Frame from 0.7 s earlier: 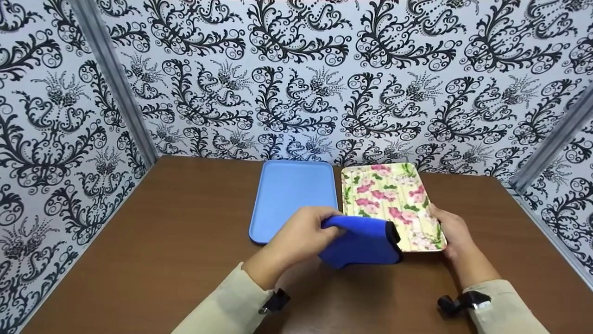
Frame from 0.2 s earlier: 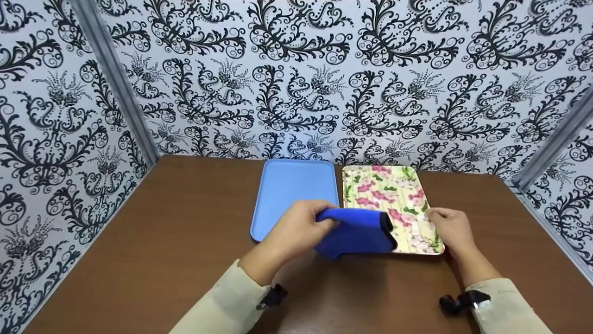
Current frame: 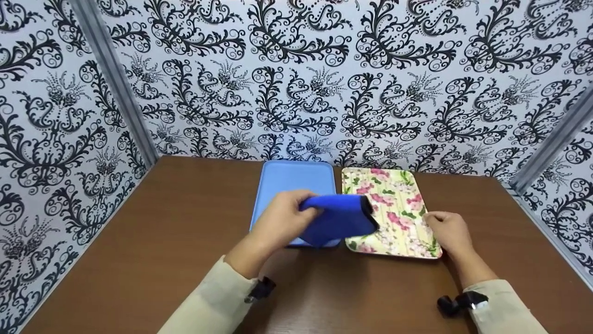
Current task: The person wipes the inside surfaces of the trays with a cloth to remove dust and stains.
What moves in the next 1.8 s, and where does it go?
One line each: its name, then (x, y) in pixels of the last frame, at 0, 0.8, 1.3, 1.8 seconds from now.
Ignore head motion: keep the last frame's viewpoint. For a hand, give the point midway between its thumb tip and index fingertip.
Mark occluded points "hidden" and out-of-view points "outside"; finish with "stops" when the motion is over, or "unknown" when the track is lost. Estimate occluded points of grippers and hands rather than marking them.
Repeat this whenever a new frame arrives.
blue cloth with black trim: (337, 218) (238, 181) (222, 203) hidden
left hand: (324, 209) (225, 176) (210, 202) unknown

